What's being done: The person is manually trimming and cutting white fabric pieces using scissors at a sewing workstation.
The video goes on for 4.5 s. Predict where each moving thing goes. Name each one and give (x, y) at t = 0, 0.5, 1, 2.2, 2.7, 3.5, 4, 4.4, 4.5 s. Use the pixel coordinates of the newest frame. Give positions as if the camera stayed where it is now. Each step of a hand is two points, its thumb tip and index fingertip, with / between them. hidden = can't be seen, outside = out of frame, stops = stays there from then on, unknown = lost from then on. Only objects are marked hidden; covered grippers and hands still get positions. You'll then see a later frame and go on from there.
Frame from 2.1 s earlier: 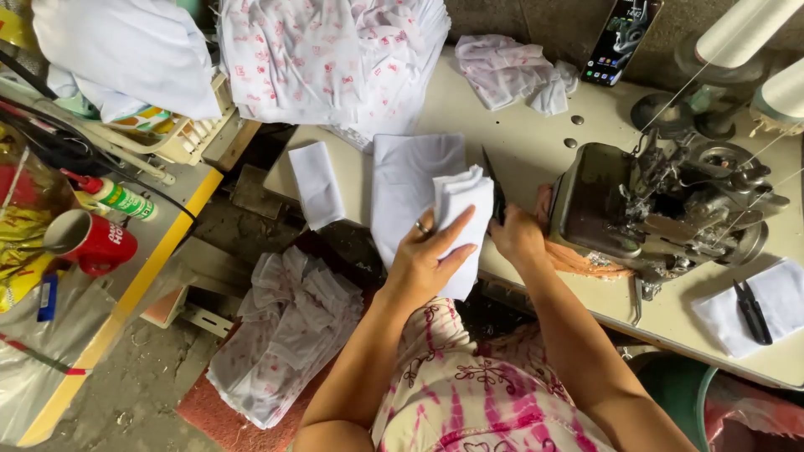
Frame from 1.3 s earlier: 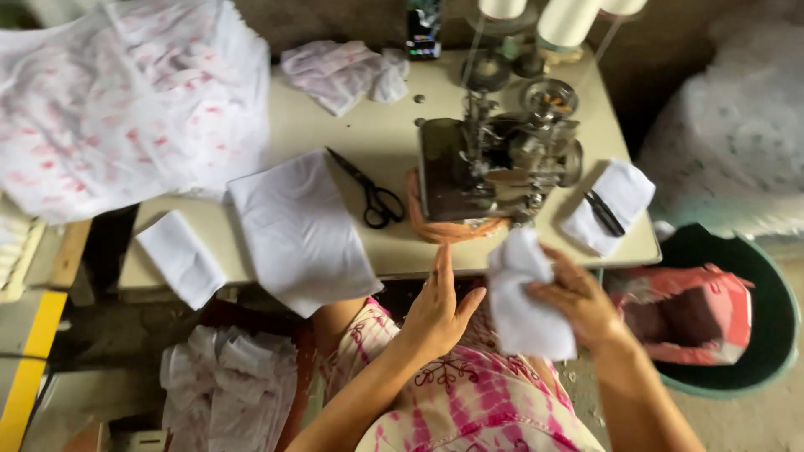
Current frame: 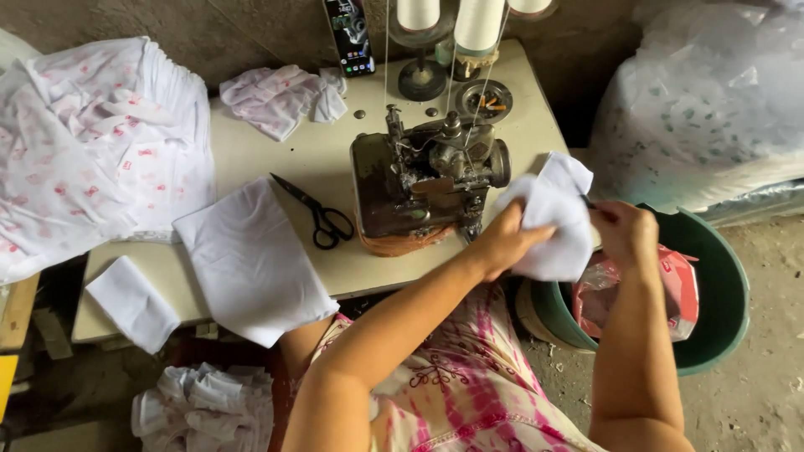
large black scissors: (317, 211) (317, 211) (317, 211) (317, 211) (306, 248) (295, 373) (287, 358) (298, 361) (297, 365)
small black thread snips: (590, 205) (588, 262) (485, 266) (447, 276) stops
stack of cut white fabric pieces: (549, 229) (559, 211) (562, 217) stops
small folded white fabric: (133, 304) (133, 304) (133, 304) (147, 310) (164, 311) (186, 293) (181, 300) (170, 308) (169, 309)
left hand: (557, 227)/(543, 204) (539, 250)/(513, 209) (400, 342)/(397, 326) (152, 309)/(142, 313) (133, 318)/(109, 295) (180, 319)/(110, 270) (205, 337)/(122, 283) (211, 350)/(107, 303) (210, 350)/(105, 303)
right hand: (584, 214)/(594, 207) (594, 272)/(593, 260) (489, 277)/(497, 266) (349, 291)/(353, 285) (310, 255)/(315, 262) (362, 403)/(337, 401) (358, 379)/(344, 396) (383, 369)/(333, 397) (381, 375)/(322, 391)

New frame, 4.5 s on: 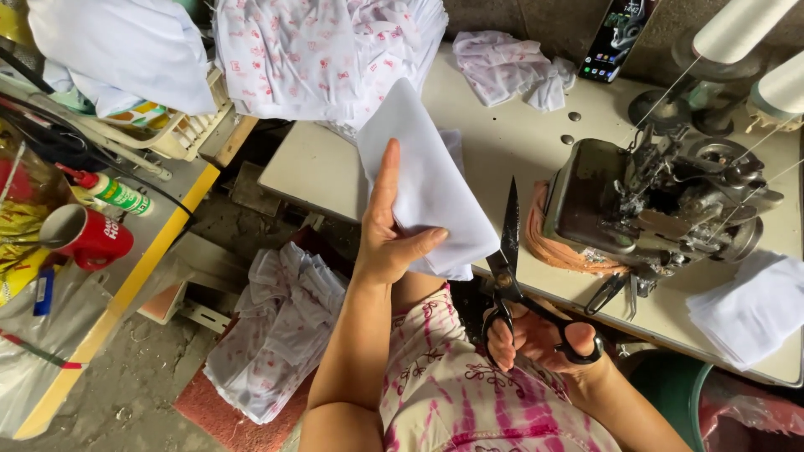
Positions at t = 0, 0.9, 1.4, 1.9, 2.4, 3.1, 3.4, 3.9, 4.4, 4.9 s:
large black scissors: (505, 281) (510, 295) (523, 290) (523, 292) (541, 303) (542, 302) (546, 293) (553, 291) (578, 282) (587, 280)
small folded white fabric: (427, 180) (444, 191) (466, 203) (473, 211) (487, 223) (491, 218) (494, 214) (508, 222) (524, 236) (534, 252)
left hand: (442, 228)/(393, 149) (455, 251)/(413, 162) (457, 250)/(434, 176) (444, 220)/(444, 180) (437, 203)/(420, 165) (452, 209)/(449, 192) (432, 180)/(430, 183) (502, 221)/(483, 188) (506, 238)/(513, 188) (514, 251)/(524, 203)
right hand: (587, 332)/(499, 316) (542, 348)/(530, 359) (543, 334)/(525, 343) (542, 344)/(521, 342) (554, 357)/(524, 346) (555, 362)/(526, 340) (555, 369)/(520, 341) (567, 380)/(526, 347) (574, 365)/(525, 342) (579, 357)/(540, 350)

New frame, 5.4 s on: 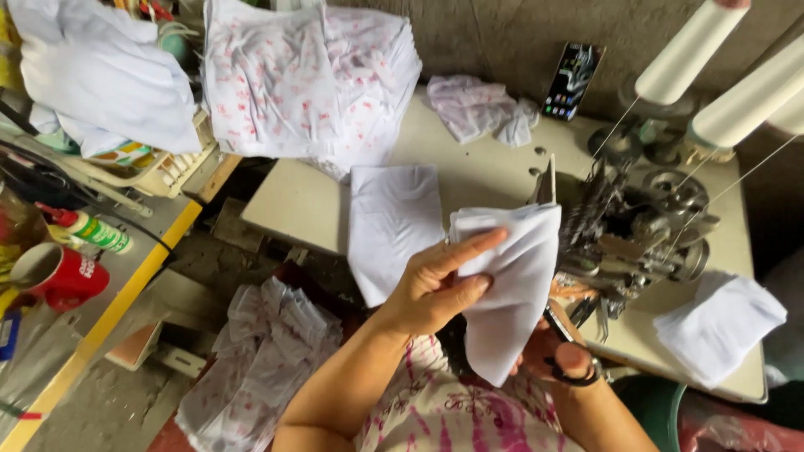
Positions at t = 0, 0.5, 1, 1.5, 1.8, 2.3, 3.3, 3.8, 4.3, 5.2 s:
large black scissors: (560, 282) (583, 224) (538, 167) (541, 166) (519, 302) (502, 308) (491, 302) (499, 310) (532, 307) (775, 395)
small folded white fabric: (506, 282) (511, 230) (466, 258) (441, 254) (404, 206) (408, 201) (416, 202) (422, 207) (465, 219) (679, 377)
left hand: (486, 286)/(497, 239) (479, 256)/(448, 205) (458, 279)/(447, 206) (456, 261)/(390, 197) (402, 213)/(369, 161) (407, 208)/(377, 159) (435, 246)/(405, 182) (426, 231)/(402, 182) (471, 245)/(437, 178) (686, 390)/(704, 332)
right hand: (574, 358)/(510, 267) (501, 281)/(534, 246) (482, 240)/(499, 223) (501, 204)/(512, 204) (589, 359)/(529, 349) (566, 352)/(509, 369) (553, 354)/(495, 361) (554, 356)/(510, 373) (560, 346)/(522, 365) (767, 440)/(721, 443)

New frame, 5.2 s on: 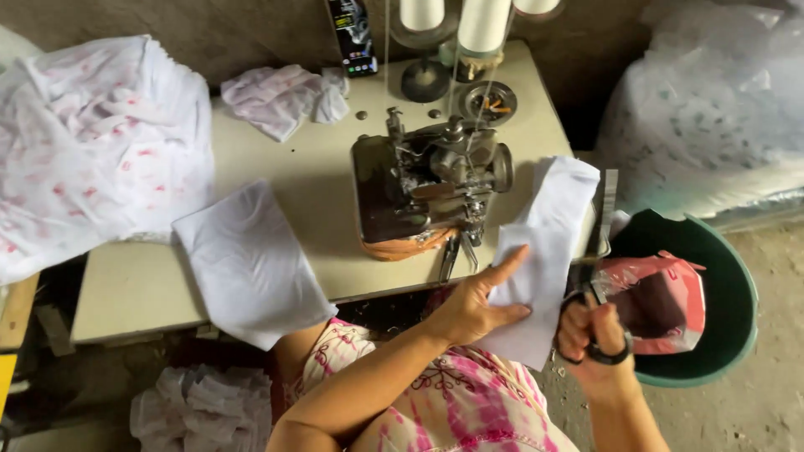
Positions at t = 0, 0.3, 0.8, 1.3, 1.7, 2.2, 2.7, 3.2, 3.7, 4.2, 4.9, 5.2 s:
large black scissors: (592, 276) (711, 271) (594, 264) (331, 287) (297, 216) stops
small folded white fabric: (529, 293) (576, 228) (566, 207) (548, 219) stops
large folded white fabric: (251, 265) (251, 265) (251, 265) (251, 265) (259, 270) (242, 272) (281, 292) (268, 253) (258, 248) (264, 244) (261, 248) (259, 249)
left hand: (525, 311)/(525, 249) (591, 242)/(596, 184) (542, 276)/(544, 236) (238, 329)/(190, 346) (239, 335)/(238, 334) (258, 354)/(204, 307) (146, 287)/(131, 278) (249, 223)/(241, 206) (212, 261)/(191, 264) (206, 239)/(195, 248) (197, 241)/(182, 242) (209, 264)/(187, 265)
right hand: (608, 309)/(586, 324) (704, 316)/(679, 325) (578, 312)/(578, 330) (341, 302)/(366, 300) (316, 238)/(322, 235) (269, 327)/(243, 317) (323, 293)/(328, 279) (316, 287)/(327, 269) (279, 288)/(271, 258) (265, 304)/(263, 258) (261, 315)/(267, 264) (263, 321)/(269, 266)

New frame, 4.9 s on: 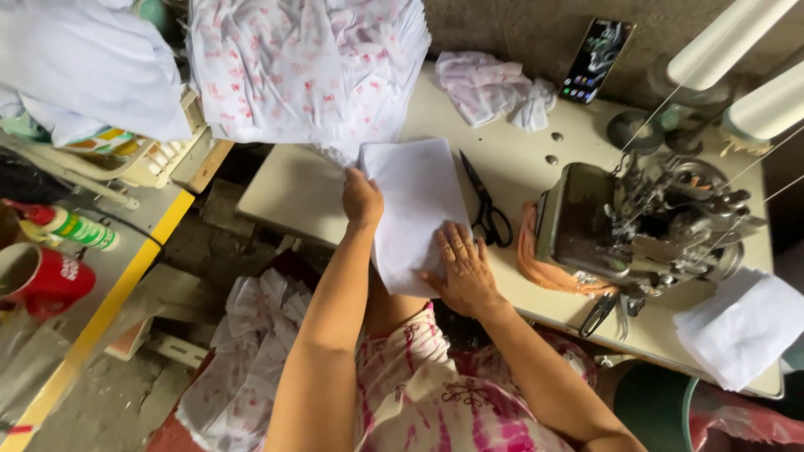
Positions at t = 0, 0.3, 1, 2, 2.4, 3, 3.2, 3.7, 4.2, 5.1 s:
large black scissors: (484, 202) (484, 202) (502, 261) (484, 330) (489, 328) (495, 329) (503, 333) (496, 320) (493, 316) (496, 324)
large folded white fabric: (416, 213) (416, 214) (418, 224) (418, 229) (419, 223) (424, 229) (432, 229) (420, 224) (421, 226) (436, 252)
left hand: (370, 181)/(360, 176) (376, 206)/(358, 198) (397, 277)/(382, 275) (407, 237)/(403, 249) (393, 282)/(388, 281) (441, 236)/(439, 210) (414, 190)/(390, 169) (465, 320)/(468, 259) (457, 296)/(463, 262) (464, 322)/(473, 292)
right hand: (418, 276)/(438, 233) (416, 282)/(437, 236) (495, 291)/(520, 277) (538, 341)/(475, 365) (541, 341)/(479, 363) (545, 348)/(483, 367) (548, 356)/(495, 377) (538, 338)/(492, 362) (534, 327)/(484, 353) (516, 335)/(489, 360)

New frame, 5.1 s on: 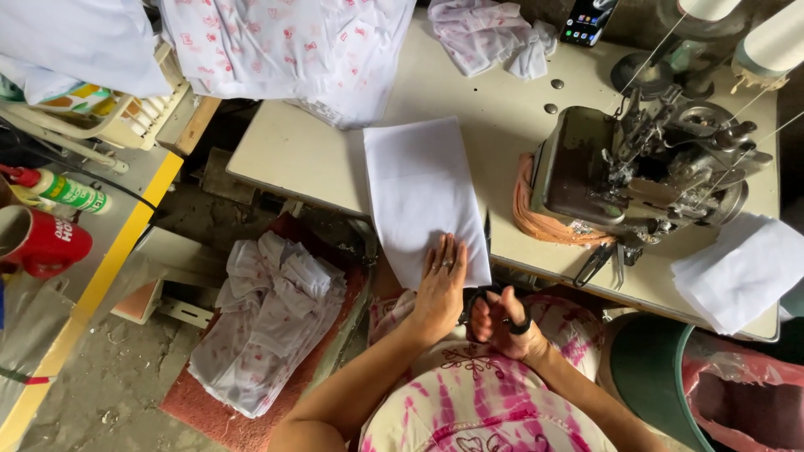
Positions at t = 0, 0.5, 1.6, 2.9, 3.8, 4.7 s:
large black scissors: (487, 274) (489, 264) (488, 262) (480, 239) (481, 243) (454, 176)
large folded white fabric: (426, 203) (428, 216) (431, 234) (425, 223) (427, 228) (424, 230)
left hand: (455, 274)/(464, 243) (456, 291)/(461, 257) (455, 326)/(464, 279) (457, 190)/(442, 164) (462, 209)/(450, 177) (420, 219)/(372, 199)
right hand: (508, 285)/(481, 311) (522, 273)/(479, 301) (499, 272)/(488, 303) (505, 248)/(469, 274) (488, 255)/(476, 279) (449, 211)/(460, 207)

